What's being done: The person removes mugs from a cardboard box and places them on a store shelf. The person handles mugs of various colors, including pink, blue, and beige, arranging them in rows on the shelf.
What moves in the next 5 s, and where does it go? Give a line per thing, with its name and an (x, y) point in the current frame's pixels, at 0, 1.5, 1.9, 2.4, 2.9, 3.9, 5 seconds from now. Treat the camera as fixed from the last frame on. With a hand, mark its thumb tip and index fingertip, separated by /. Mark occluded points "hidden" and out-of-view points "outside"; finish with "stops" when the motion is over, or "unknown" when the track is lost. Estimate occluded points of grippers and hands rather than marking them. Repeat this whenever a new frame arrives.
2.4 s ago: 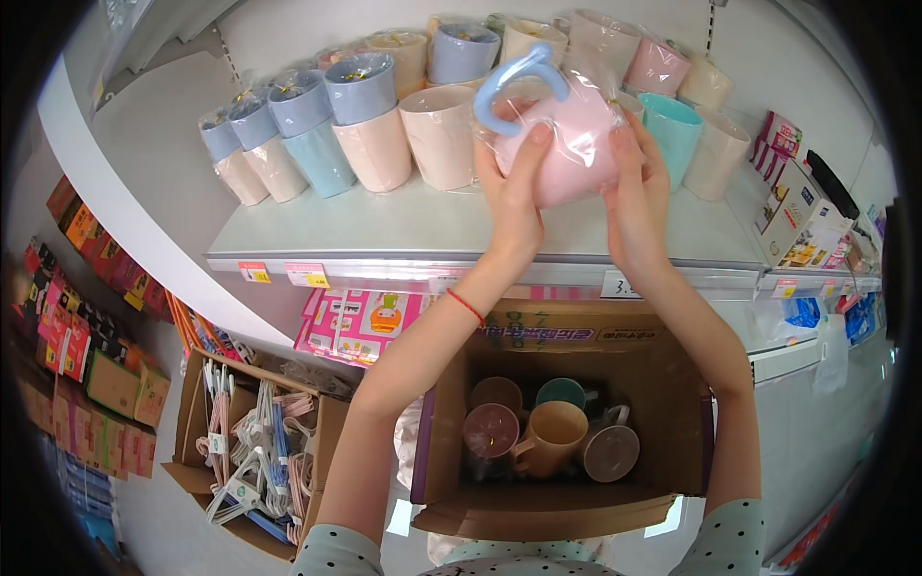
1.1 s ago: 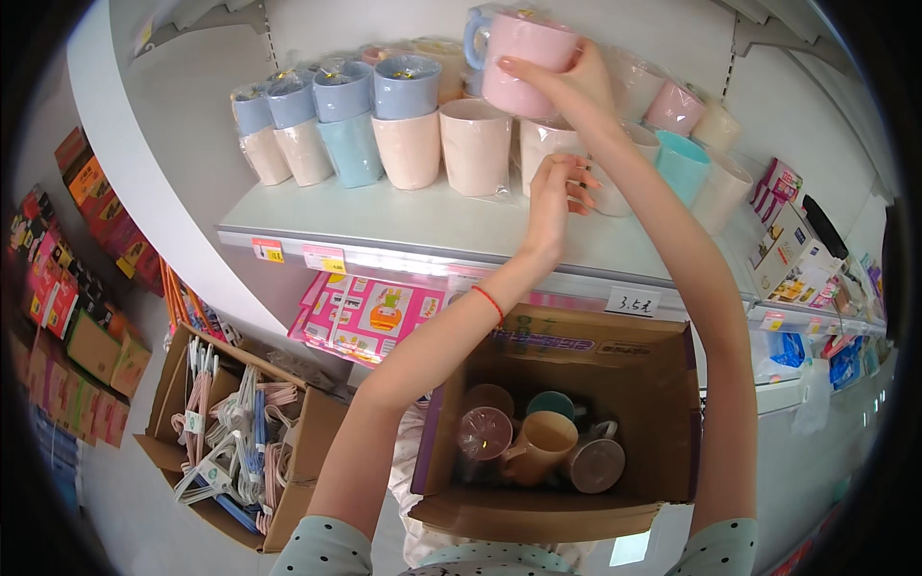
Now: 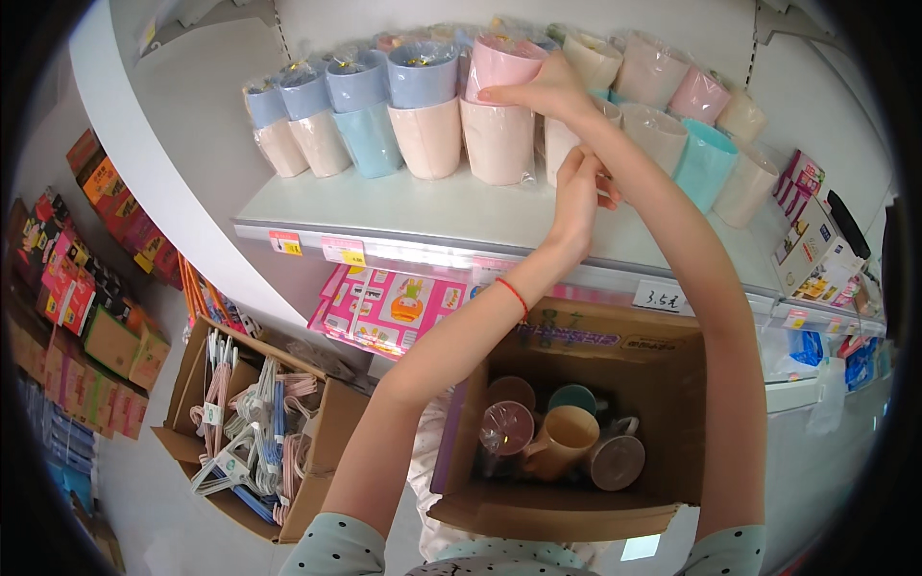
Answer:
pink mug with blue handle: (506, 431) (506, 431) (506, 431) (514, 439) (529, 431) (669, 250) (665, 165)
left hand: (599, 157)/(611, 159) (603, 159)/(617, 172) (688, 250)/(678, 254) (683, 368)/(665, 353) (666, 347)/(654, 336) (588, 192)/(605, 185) (576, 151)/(593, 128)
right hand: (485, 98)/(513, 49) (554, 408)/(542, 380) (540, 431)/(497, 402) (539, 436)/(493, 422) (536, 422)/(505, 406) (783, 261)/(702, 132) (629, 221)/(680, 134)

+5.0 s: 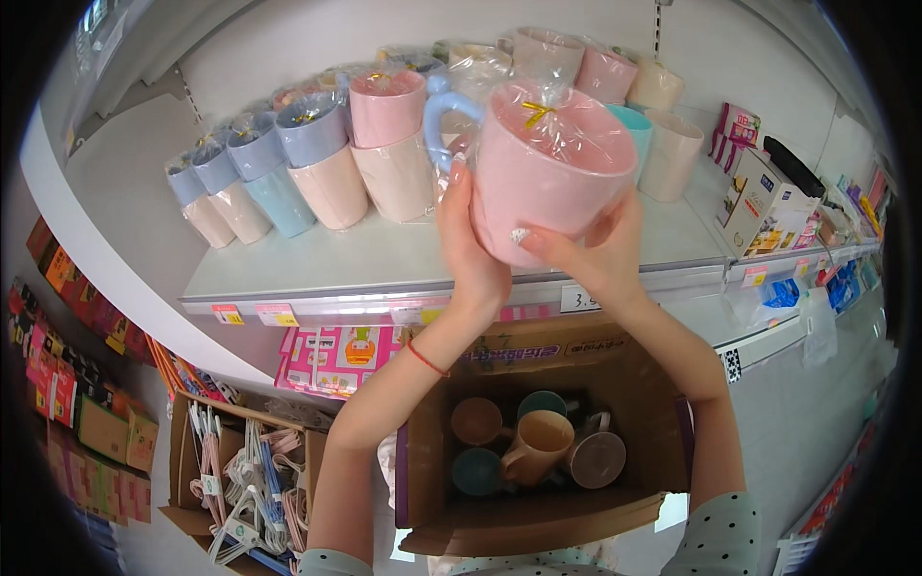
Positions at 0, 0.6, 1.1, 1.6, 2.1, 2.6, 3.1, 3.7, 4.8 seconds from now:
pink mug with blue handle: (547, 170) (505, 63) (482, 79) (481, 91) (491, 90) hidden hidden hidden hidden
left hand: (457, 177)/(478, 145) (504, 176)/(482, 142) (503, 176)/(472, 140) (504, 176)/(459, 137) (520, 179)/(476, 135) (615, 317)/(609, 310) (556, 378)/(555, 377) (563, 380)/(566, 383) (560, 374)/(569, 381)
right hand: (516, 240)/(566, 129) (476, 79)/(544, 22) (464, 101)/(508, 34) (471, 125)/(498, 61) (489, 112)/(523, 51) (556, 441)/(535, 439) (534, 445)/(517, 437) (522, 464)/(520, 442) (498, 429)/(507, 424)

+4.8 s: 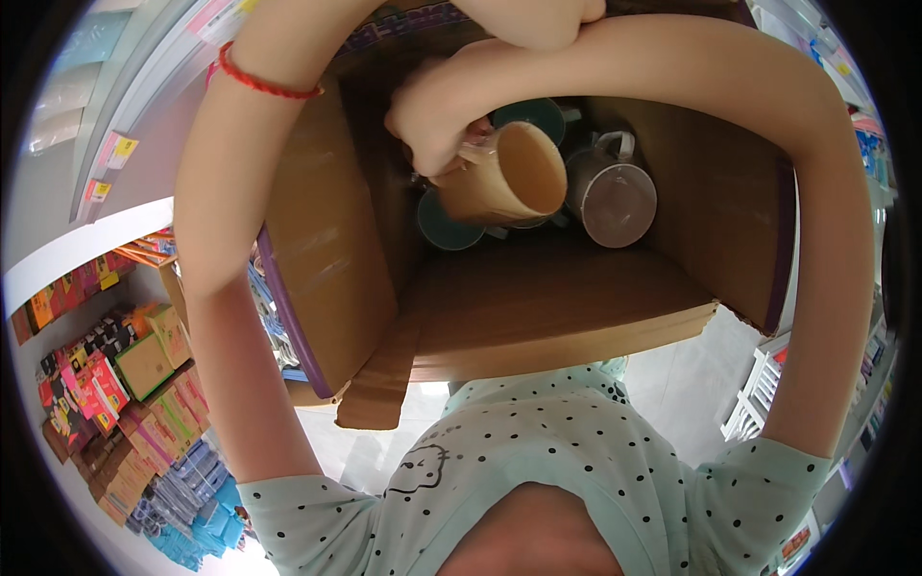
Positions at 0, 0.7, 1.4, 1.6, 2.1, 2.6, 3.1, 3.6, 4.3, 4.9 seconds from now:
beige wrapped mug: (615, 200) (615, 200) (615, 200) (615, 200) (610, 199) (504, 216) (544, 205) (467, 244) (607, 321) hidden
pale orange wrapped mug: (504, 174) (532, 134) (498, 150) (409, 151) stops
left hand: (561, 55)/(577, 75) (539, 56)/(572, 78) (560, 41)/(589, 74) (566, 62)/(558, 80) (540, 67)/(548, 62) (513, 39)/(542, 31) (507, 81)/(555, 68) (504, 57)/(492, 46) (508, 71)/(518, 73) unknown
right hand: (461, 160)/(476, 149) (492, 119)/(484, 116) (456, 145)/(457, 132) (559, 167)/(549, 147) (514, 181)/(504, 162) (514, 184)/(504, 165) (499, 196)/(489, 175) (488, 195)/(472, 179) (601, 301)/(207, 184) unknown

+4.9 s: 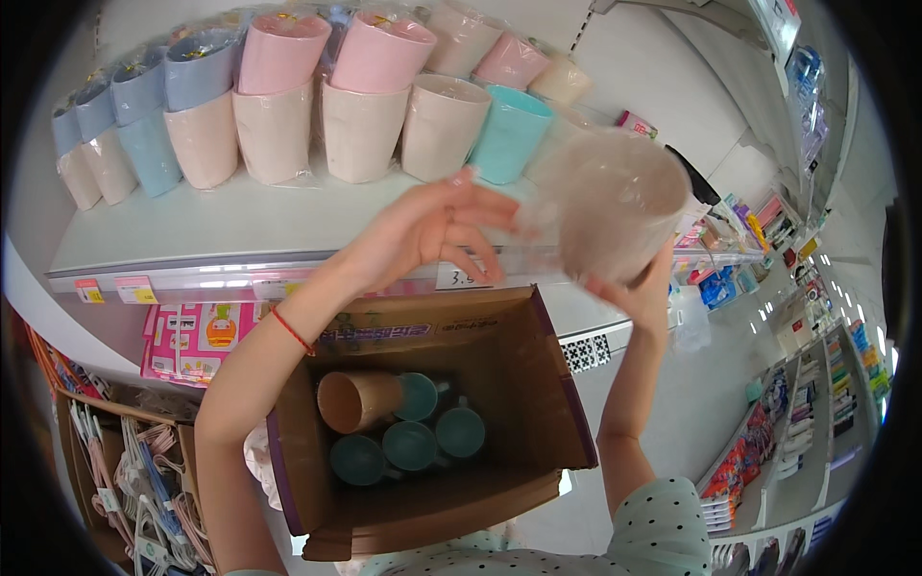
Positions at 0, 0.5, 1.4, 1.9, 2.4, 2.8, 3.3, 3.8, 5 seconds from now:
beige wrapped mug: (617, 206) (588, 181) (580, 182) (567, 185) stops
pale orange wrapped mug: (357, 400) (357, 400) (357, 400) (345, 412) (347, 418) (400, 406) (423, 414) (376, 442) (438, 423)
left hand: (470, 169)/(517, 217) (505, 353)/(506, 344) (363, 451)/(367, 420) (359, 429)/(366, 397) (342, 424)/(349, 398) (395, 398)/(406, 373) (435, 369)/(448, 380) (504, 334)/(501, 342) (406, 389)/(390, 396)
right hand: (582, 273)/(634, 181) (555, 207)/(609, 176) (557, 211)/(590, 178) (577, 255)/(619, 196) (478, 402)/(443, 371) (472, 376)/(451, 338) (500, 419)/(450, 356) (495, 423)/(434, 361) (500, 426)/(443, 361)

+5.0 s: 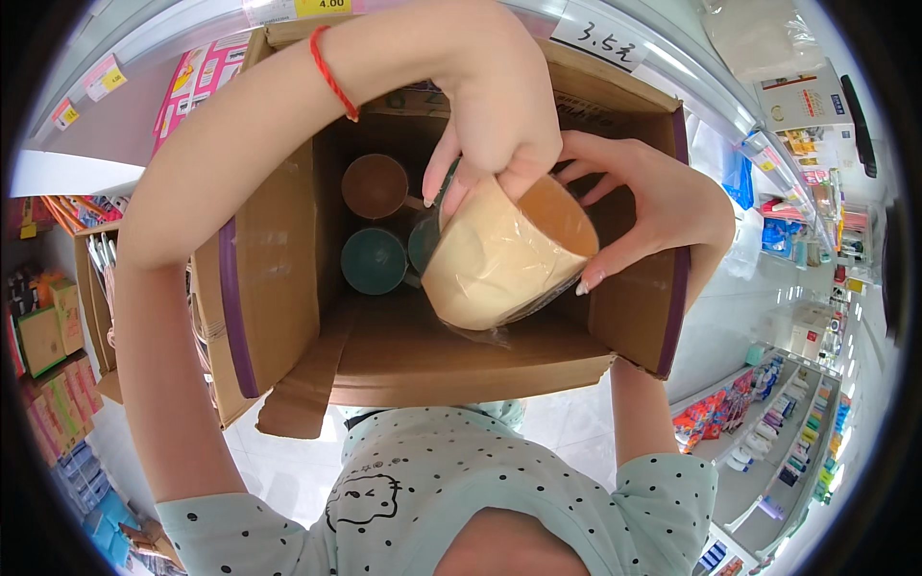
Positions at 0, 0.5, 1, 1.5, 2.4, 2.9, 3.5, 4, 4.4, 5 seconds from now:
pale orange wrapped mug: (507, 253) (553, 246) (589, 225) (736, 23) outside outside (705, 5) stops
left hand: (467, 180)/(441, 186) (588, 112)/(626, 172) (663, 125)/(612, 99) unknown
right hand: (584, 282)/(531, 155) (601, 305)/(545, 163) (650, 238)/(611, 85) (768, 203)/(716, 58) outside/(736, 2) (688, 17)/(764, 31) (601, 302)/(562, 229) (568, 225)/(561, 189) (578, 208)/(563, 177) (580, 206)/(563, 175)

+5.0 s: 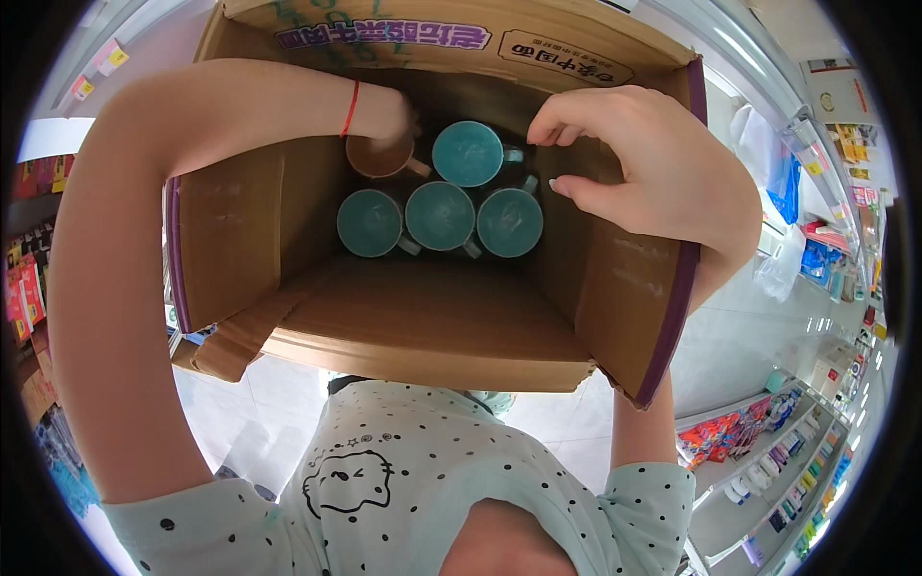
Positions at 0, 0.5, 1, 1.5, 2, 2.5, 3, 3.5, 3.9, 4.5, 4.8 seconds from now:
pale orange wrapped mug: (379, 151) (411, 174) (450, 176) (124, 270) outside hidden hidden hidden hidden hidden hidden
left hand: (366, 153)/(381, 147) (410, 163)/(431, 138) (479, 154)/(494, 133) (443, 233)/(501, 90) (668, 8)/outside unknown
right hand: (576, 176)/(555, 136) (569, 190)/(554, 137) (556, 261)/(523, 109) (566, 295)/(529, 132) (551, 311)/(572, 132) (590, 306)/(636, 133) (620, 281)/(660, 133) (630, 242)/(659, 111) (667, 140)/(672, 38) (656, 64)/outside (656, 55)/outside

